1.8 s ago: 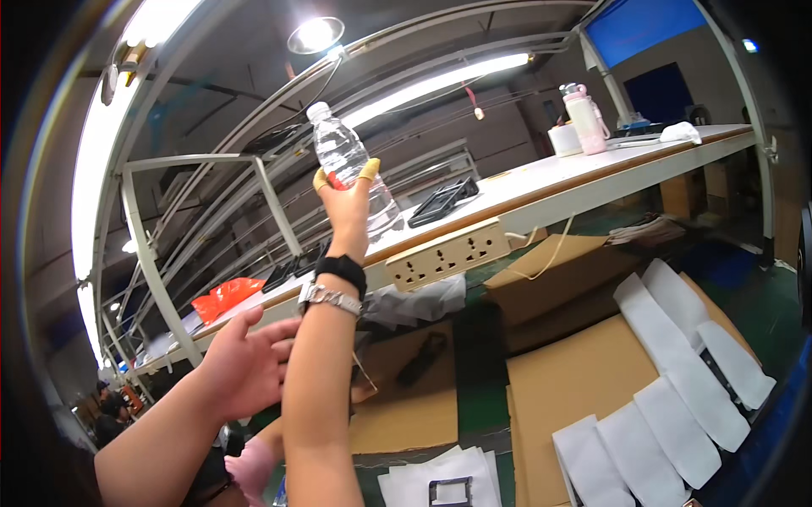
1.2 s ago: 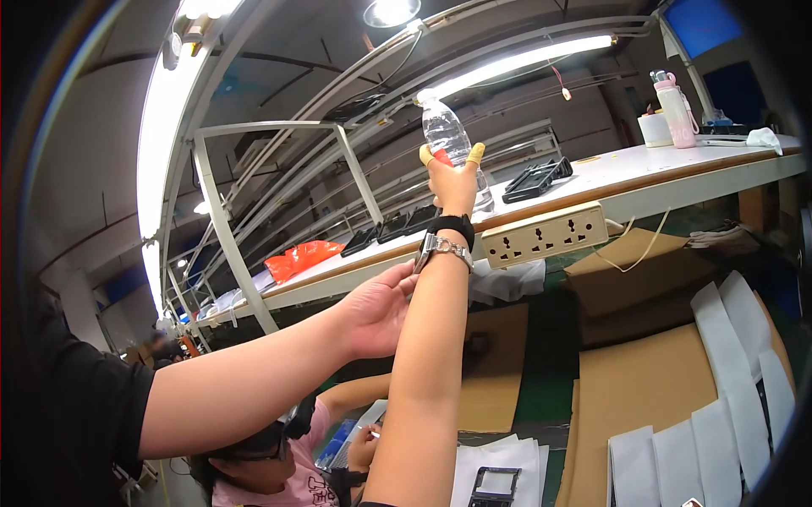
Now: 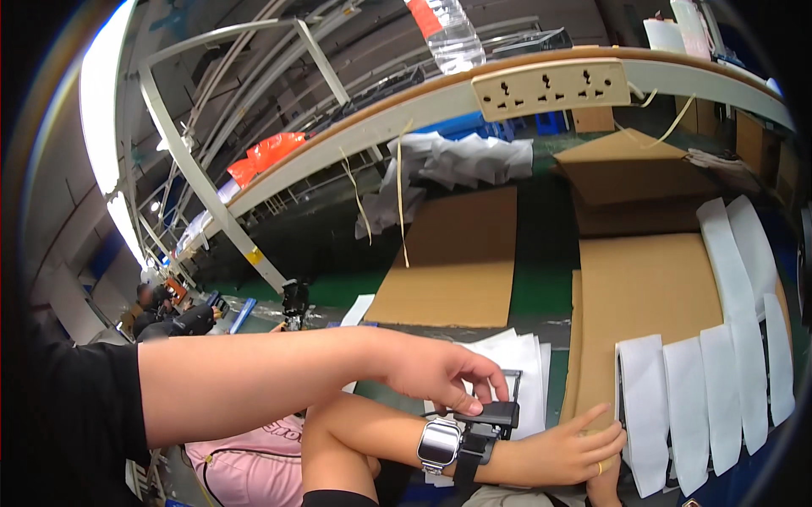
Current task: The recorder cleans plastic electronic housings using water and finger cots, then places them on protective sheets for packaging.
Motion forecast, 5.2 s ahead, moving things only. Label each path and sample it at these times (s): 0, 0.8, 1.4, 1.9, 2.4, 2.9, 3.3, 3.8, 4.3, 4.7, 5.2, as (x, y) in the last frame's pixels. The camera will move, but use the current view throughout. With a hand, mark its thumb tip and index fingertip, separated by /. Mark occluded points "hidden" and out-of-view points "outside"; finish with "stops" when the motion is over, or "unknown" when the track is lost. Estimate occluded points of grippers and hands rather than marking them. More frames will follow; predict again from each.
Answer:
small beige sponge: hidden (584, 456) (588, 454) (552, 461) (520, 423) (518, 419) (510, 496) hidden hidden hidden (540, 423)
black plastic housing: (501, 403) (501, 403) (501, 403) (494, 419) (499, 428) (507, 425) (493, 423) stops
left hand: (583, 466)/(599, 451) (553, 434)/(564, 424) (427, 429)/(453, 421) (483, 488)/(482, 456) (481, 492)/(485, 469) (489, 494)/(491, 472) (475, 491)/(480, 463) (396, 459)/(421, 466) outside/(414, 499) (469, 488)/(475, 466) (486, 491)/(494, 466)
right hand: (580, 452)/(596, 425) (584, 461)/(595, 439) (587, 457)/(596, 438) (538, 478)/(563, 448) (520, 442)/(519, 418) (516, 436)/(516, 413) outside/(502, 499) outside/(430, 506) outside/(433, 505) outside (546, 410)/(549, 391)

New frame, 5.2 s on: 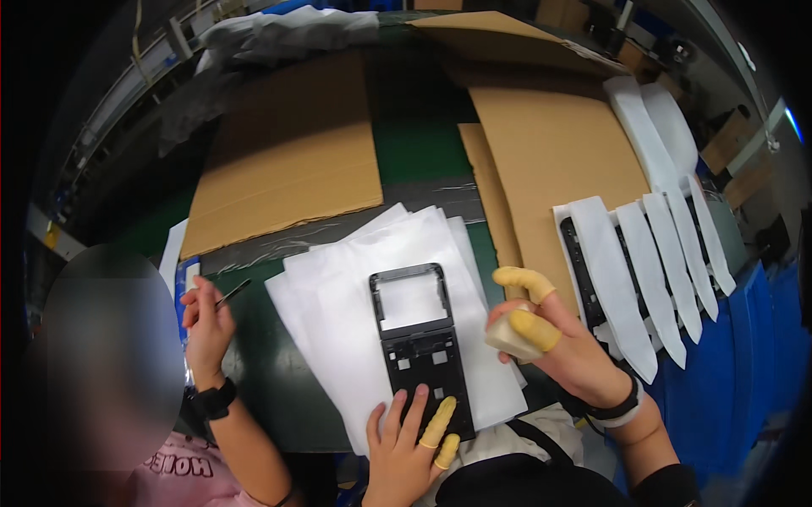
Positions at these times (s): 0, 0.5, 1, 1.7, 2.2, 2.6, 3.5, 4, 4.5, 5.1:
small beige sponge: (510, 336) (495, 326) (451, 361) (429, 366) (498, 336) (450, 352) (466, 348) (438, 355) (519, 364) (493, 431)
black plastic housing: (421, 350) (427, 349) (431, 352) (423, 356) (426, 354) (432, 359) (428, 370) (423, 366) (423, 367) (409, 360)
left hand: (453, 439)/(447, 406) (449, 435)/(456, 406) (450, 438)/(463, 410) (443, 440)/(452, 414) (444, 436)/(456, 409) (449, 439)/(460, 414) (447, 442)/(456, 419) (446, 440)/(455, 416) (451, 442)/(458, 418) (440, 438)/(445, 413)
right hand: (520, 315)/(499, 284) (481, 354)/(481, 298) (473, 374)/(462, 343) (442, 386)/(437, 346) (511, 336)/(492, 311) (473, 376)/(444, 342) (464, 377)/(455, 352) (439, 378)/(431, 346) (502, 384)/(517, 352) (500, 441)/(490, 414)

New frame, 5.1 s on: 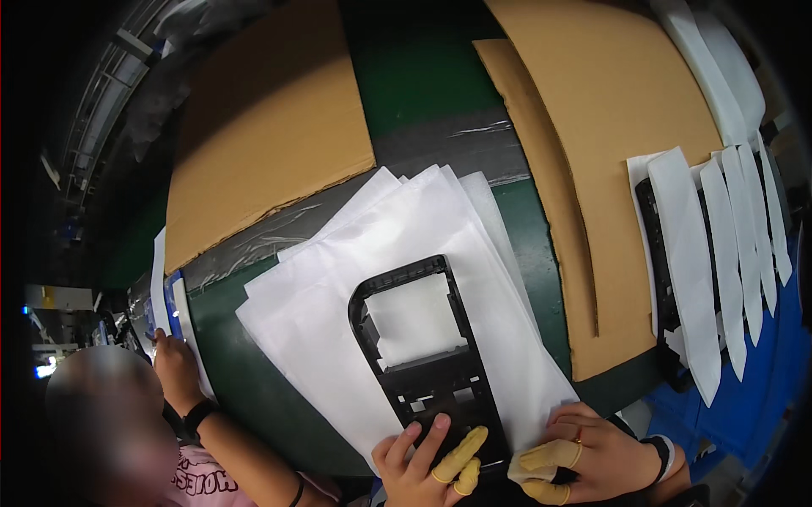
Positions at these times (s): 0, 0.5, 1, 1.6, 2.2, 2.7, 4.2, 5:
small beige sponge: (529, 468) (577, 427) (618, 430) hidden hidden (601, 390) (682, 373) (667, 361)
black plastic housing: (429, 371) (431, 367) (442, 386) (450, 399) stops
right hand: (537, 475)/(527, 451) (565, 451)/(580, 409) (645, 417)/(620, 383) (552, 369)/(529, 354) (587, 378)/(556, 362) (625, 369)/(597, 344) (704, 369)/(671, 347) (691, 353)/(663, 319)

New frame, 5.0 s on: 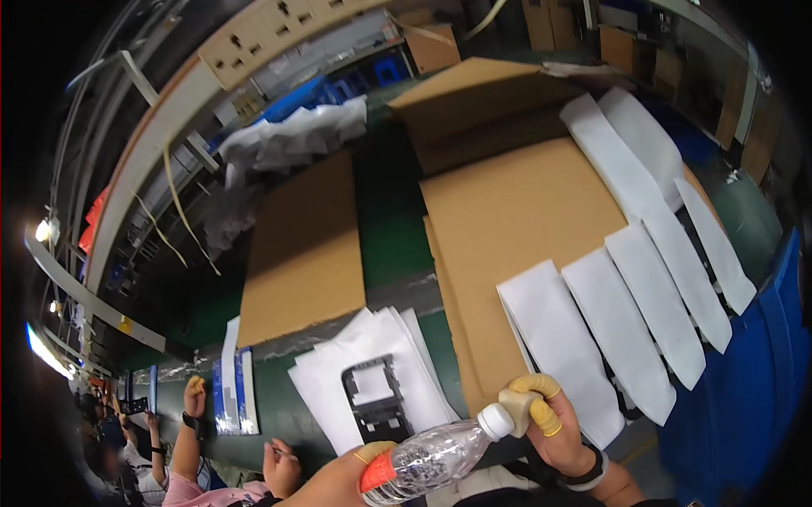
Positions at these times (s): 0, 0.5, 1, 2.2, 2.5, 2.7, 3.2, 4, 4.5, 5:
clear water bottle with red label: (429, 460) hidden (178, 13) hidden hidden hidden hidden hidden hidden hidden
small beige sponge: (518, 411) hidden hidden (452, 437) (419, 426) (430, 423) (423, 424) (418, 419) (401, 425) (445, 405)
black plastic housing: (378, 406) (378, 406) hidden (412, 418) (421, 427) (423, 430) (420, 427) (410, 426) (400, 418) (411, 425)
left hand: outside/(391, 448) (166, 92)/(171, 77) (216, 24)/(190, 32) (433, 476)/(400, 445) (437, 482)/(407, 450) (437, 485)/(409, 455) (439, 484)/(412, 455) (432, 478)/(404, 449) (408, 469)/(392, 440) (433, 480)/(403, 449)
right hand: (536, 405)/(517, 385) (521, 386)/(505, 376) (518, 383)/(503, 373) (444, 459)/(451, 429) (409, 445)/(411, 428) (419, 445)/(418, 420) (418, 440)/(413, 422) (417, 436)/(403, 423) (404, 446)/(393, 427) (435, 422)/(436, 406)

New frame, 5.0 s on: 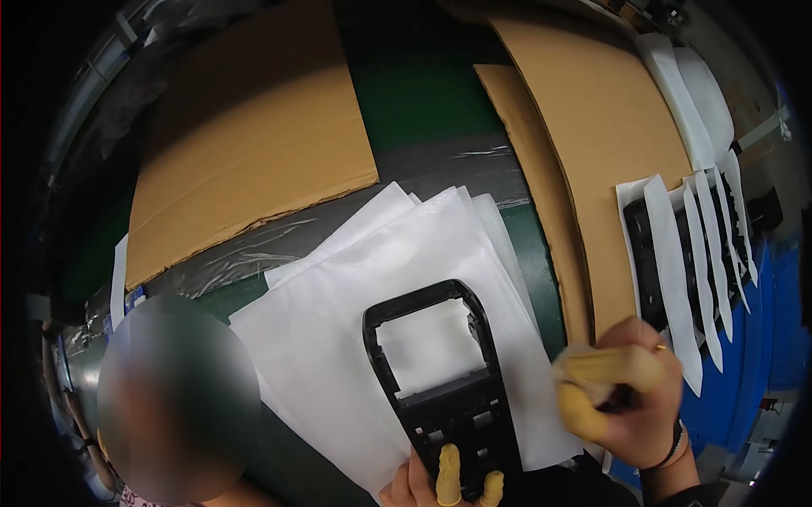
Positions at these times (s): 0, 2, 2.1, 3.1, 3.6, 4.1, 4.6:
small beige sponge: (575, 371) (546, 463) (546, 462) (516, 431) (510, 415) hidden hidden
black plastic housing: (444, 395) (437, 404) (434, 404) (436, 434) outside (157, 153) (142, 155)
left hand: (494, 471)/(444, 441) (485, 475)/(436, 447) (483, 476)/(435, 449) (448, 480)/(381, 436) outside (205, 177)/(197, 178) (584, 384)/(554, 319)
right hand: (549, 403)/(566, 378) (547, 480)/(541, 454) (549, 478)/(541, 453) (521, 445)/(515, 423) (520, 437)/(511, 418) (525, 436)/(514, 414) (543, 404)/(535, 367)

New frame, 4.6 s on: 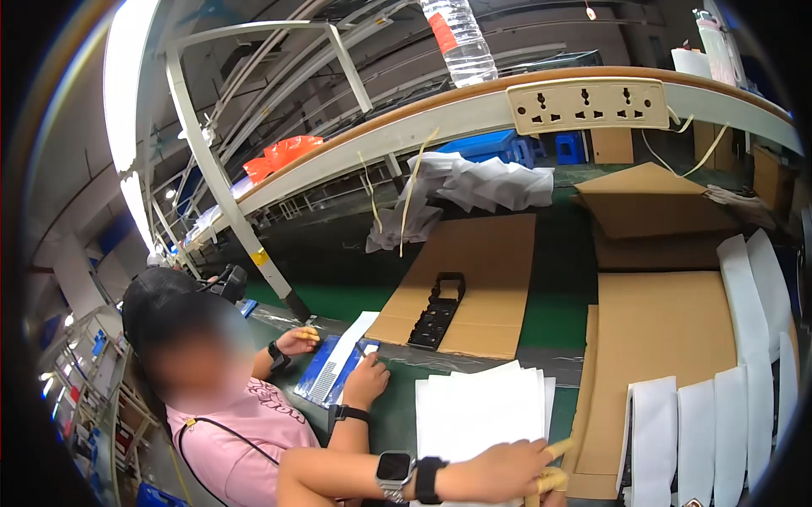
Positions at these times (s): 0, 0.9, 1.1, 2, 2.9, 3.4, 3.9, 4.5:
small beige sponge: hidden (516, 425) (409, 107) (425, 90) stops
black plastic housing: hidden hidden hidden hidden (511, 418) (486, 448) (476, 428) (492, 444)
white protective foam sheet: (652, 441) (652, 441) (652, 441) (658, 450) (500, 391) (483, 434) stops
left hand: (552, 481)/(559, 446) (522, 450)/(524, 397) (415, 113)/(383, 96) (594, 488)/(636, 469) (523, 457)/(485, 397) (435, 452)/(416, 405) (438, 495)/(441, 452) (407, 503)/(472, 480)
right hand: (530, 490)/(540, 472) (524, 491)/(538, 474) (521, 487)/(527, 473) (487, 505)/(489, 501) outside/(496, 499) (504, 506)/(506, 486) (495, 505)/(497, 487) outside/(509, 492)

